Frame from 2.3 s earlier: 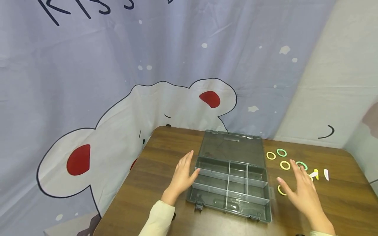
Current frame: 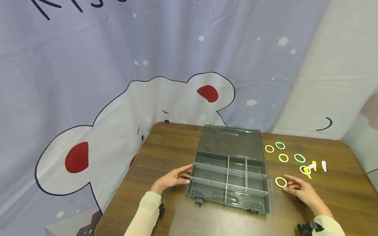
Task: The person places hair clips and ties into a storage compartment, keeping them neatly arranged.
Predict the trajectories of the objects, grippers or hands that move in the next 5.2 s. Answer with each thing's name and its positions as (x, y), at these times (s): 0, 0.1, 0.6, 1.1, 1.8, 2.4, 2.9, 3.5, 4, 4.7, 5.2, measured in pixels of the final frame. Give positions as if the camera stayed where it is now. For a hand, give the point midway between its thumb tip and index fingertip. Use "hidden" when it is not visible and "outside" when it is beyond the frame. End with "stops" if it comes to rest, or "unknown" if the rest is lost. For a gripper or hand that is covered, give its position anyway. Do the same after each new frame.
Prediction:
yellow hair tie: (281, 182) (281, 182) (282, 182) (284, 179) (282, 169) (266, 156) (247, 151) (229, 149) (216, 147) (202, 155) (201, 158)
right hand: (280, 181) (279, 181) (278, 182) (283, 179) (280, 168) (266, 154) (247, 150) (230, 148) (217, 146) (203, 154) (201, 156)

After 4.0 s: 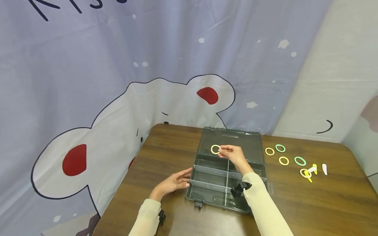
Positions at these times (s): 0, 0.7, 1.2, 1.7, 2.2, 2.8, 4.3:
yellow hair tie: (216, 149) (202, 157) (201, 160) (199, 163) (200, 165) (202, 167) (202, 167)
right hand: (217, 149) (203, 156) (201, 159) (200, 162) (201, 162) (203, 160) (271, 142)

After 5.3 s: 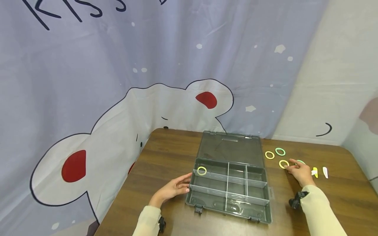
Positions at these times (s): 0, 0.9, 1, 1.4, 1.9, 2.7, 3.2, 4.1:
yellow hair tie: (284, 165) (285, 167) (285, 167) (287, 166) (284, 161) (269, 153) (252, 152) (219, 155)
right hand: (284, 162) (283, 166) (284, 165) (284, 165) (282, 160) (269, 151) (252, 149) (219, 152)

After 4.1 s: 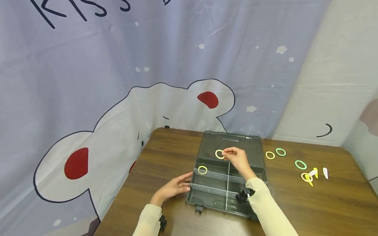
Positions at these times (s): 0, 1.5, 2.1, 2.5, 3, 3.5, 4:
yellow hair tie: (220, 154) (205, 167) (206, 170) stops
right hand: (220, 152) (204, 165) (206, 167) (208, 166) (213, 154) (237, 140) (270, 141)

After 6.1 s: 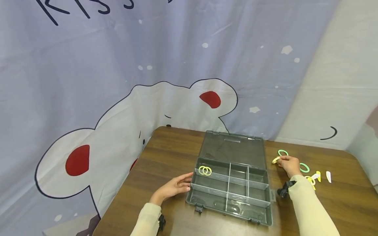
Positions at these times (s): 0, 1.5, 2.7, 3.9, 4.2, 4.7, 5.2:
yellow hair tie: (276, 159) (260, 150) (213, 157) (210, 169) (210, 169) stops
right hand: (274, 159) (260, 147) (214, 156) (211, 167) (211, 168) (211, 164) (221, 154)

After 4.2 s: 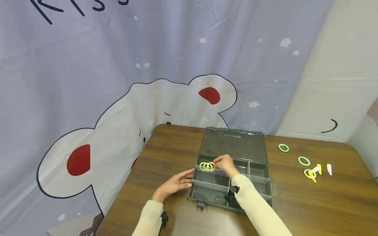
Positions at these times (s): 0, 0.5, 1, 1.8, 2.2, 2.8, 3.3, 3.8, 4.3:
right hand: (212, 164) (212, 160) (222, 150) (271, 141) (296, 147) (301, 156) (302, 161) stops

